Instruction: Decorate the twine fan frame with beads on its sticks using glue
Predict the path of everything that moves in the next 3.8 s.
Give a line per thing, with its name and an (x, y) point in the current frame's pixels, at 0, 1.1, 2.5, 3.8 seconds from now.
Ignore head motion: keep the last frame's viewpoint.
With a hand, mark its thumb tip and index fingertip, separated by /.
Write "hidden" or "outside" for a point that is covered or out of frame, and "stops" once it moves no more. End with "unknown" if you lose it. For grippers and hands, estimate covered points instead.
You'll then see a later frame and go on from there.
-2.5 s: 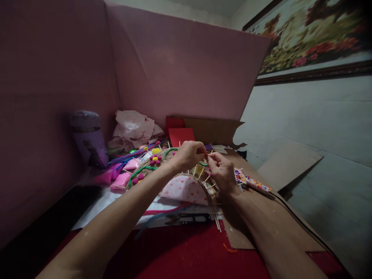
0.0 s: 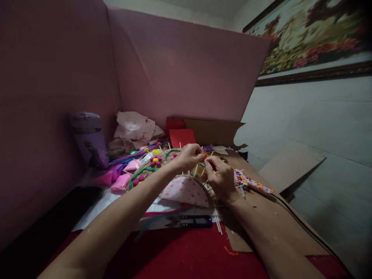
orange pipe cleaner: (206, 156) (206, 154) (200, 169) (202, 164)
left hand: (205, 156)/(203, 158) (208, 155)/(206, 156) (199, 173)/(196, 176) (201, 161)/(200, 166)
right hand: (206, 162)/(204, 165) (207, 158)/(204, 160) (202, 174)/(201, 181) (202, 167)/(202, 176)

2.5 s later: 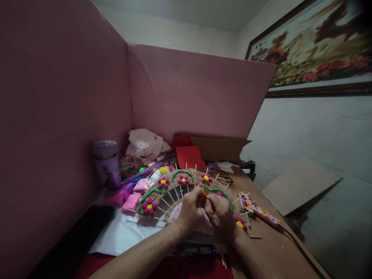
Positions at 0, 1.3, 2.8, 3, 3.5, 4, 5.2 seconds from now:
orange pipe cleaner: (206, 196) (208, 190) (207, 189) (207, 189) (203, 187) (205, 189) (202, 158)
left hand: (205, 201)/(203, 204) (208, 189)/(206, 193) (207, 187)/(207, 190) (209, 190)/(208, 193) (206, 187)/(204, 189) (206, 190)/(207, 193) (190, 165)/(186, 166)
right hand: (208, 200)/(207, 207) (208, 194)/(208, 202) (207, 193)/(206, 201) (208, 193)/(208, 201) (207, 192)/(204, 195) (207, 193)/(204, 196) (249, 188)/(246, 189)

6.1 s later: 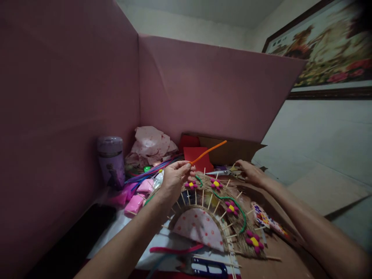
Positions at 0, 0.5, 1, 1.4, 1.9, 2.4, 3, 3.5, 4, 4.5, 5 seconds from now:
orange pipe cleaner: (208, 151) (209, 145) (225, 150) (237, 160) (247, 199) (247, 199) (247, 199) (247, 199) (247, 199) (249, 195) (220, 251)
small orange pipe-cleaner bead: hidden hidden hidden hidden (210, 180) (202, 197) (196, 180) (195, 170) (198, 173) (197, 172) (200, 174)
gold-handled scissors: (231, 172) (279, 199) (242, 224) (240, 219) hidden hidden (254, 177) (227, 176) (238, 187) stops
left hand: (192, 165)/(190, 164) (195, 164)/(191, 161) (206, 170)/(201, 168) (212, 176)/(209, 176) (213, 184)/(208, 183) (206, 198)/(204, 198) (200, 185)/(194, 181) (197, 173)/(196, 169) (200, 173)/(198, 169) (199, 174)/(197, 170) (202, 175)/(199, 170)
right hand: (242, 175)/(235, 167) (262, 198)/(257, 185) (222, 214)/(218, 193) (222, 209)/(213, 200) unknown

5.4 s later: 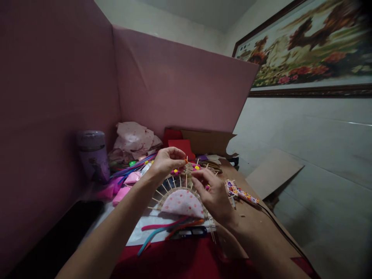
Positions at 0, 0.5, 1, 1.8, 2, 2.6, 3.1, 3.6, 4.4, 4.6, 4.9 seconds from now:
small orange pipe-cleaner bead: (186, 161) (190, 167) (192, 173) stops
left hand: (189, 162)/(185, 156) (192, 169)/(191, 166) (198, 173)/(194, 178) (199, 172)/(195, 175) (198, 172)/(193, 177) (195, 172)/(190, 179) (195, 173)/(190, 179) (196, 172)/(191, 178) stops
right hand: (193, 181)/(189, 179) (192, 171)/(189, 168) (197, 174)/(194, 174) (194, 174)/(194, 173) (194, 173)/(194, 173) (192, 175)/(191, 176) (192, 175)/(190, 177) (193, 174)/(191, 176) stops

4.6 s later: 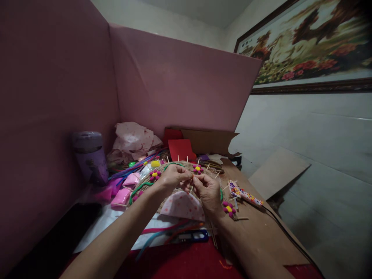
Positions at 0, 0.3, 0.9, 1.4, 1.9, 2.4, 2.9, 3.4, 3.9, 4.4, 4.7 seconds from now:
left hand: (196, 175)/(192, 180) (195, 175)/(192, 178) (196, 175)/(193, 177) (190, 177)/(190, 182) (188, 178)/(186, 186) (187, 181)/(185, 188) (189, 181)/(185, 188) (186, 184)/(183, 190) (189, 182)/(185, 188) (192, 178)/(186, 183) (194, 174)/(189, 180)
right hand: (193, 177)/(192, 180) (195, 176)/(192, 177) (195, 176)/(193, 178) (193, 177)/(189, 179) (192, 179)/(189, 182) (191, 182)/(189, 187) (191, 182)/(191, 189) (188, 184)/(190, 191) (190, 183)/(190, 190) (193, 178)/(192, 182) (196, 176)/(194, 180)

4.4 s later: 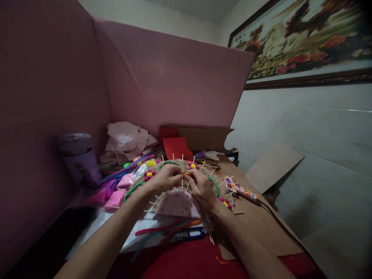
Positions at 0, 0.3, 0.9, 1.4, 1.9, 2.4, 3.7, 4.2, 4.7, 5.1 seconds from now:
floral-patterned hot glue gun: (238, 190) (238, 190) (238, 190) (238, 190) (238, 189) (257, 176) (197, 195) stops
left hand: (186, 177)/(181, 181) (188, 172)/(183, 179) (189, 176)/(187, 182) (184, 170)/(183, 170) (184, 173)/(184, 169) (183, 172)/(183, 170) (183, 173)/(182, 174) stops
right hand: (187, 176)/(186, 180) (190, 174)/(188, 178) (190, 176)/(188, 180) (230, 178)/(228, 178) (239, 191)/(235, 182) (262, 180)/(262, 172) (198, 193)/(192, 202) (198, 193)/(195, 206) (197, 193)/(192, 202) (196, 194)/(194, 203)

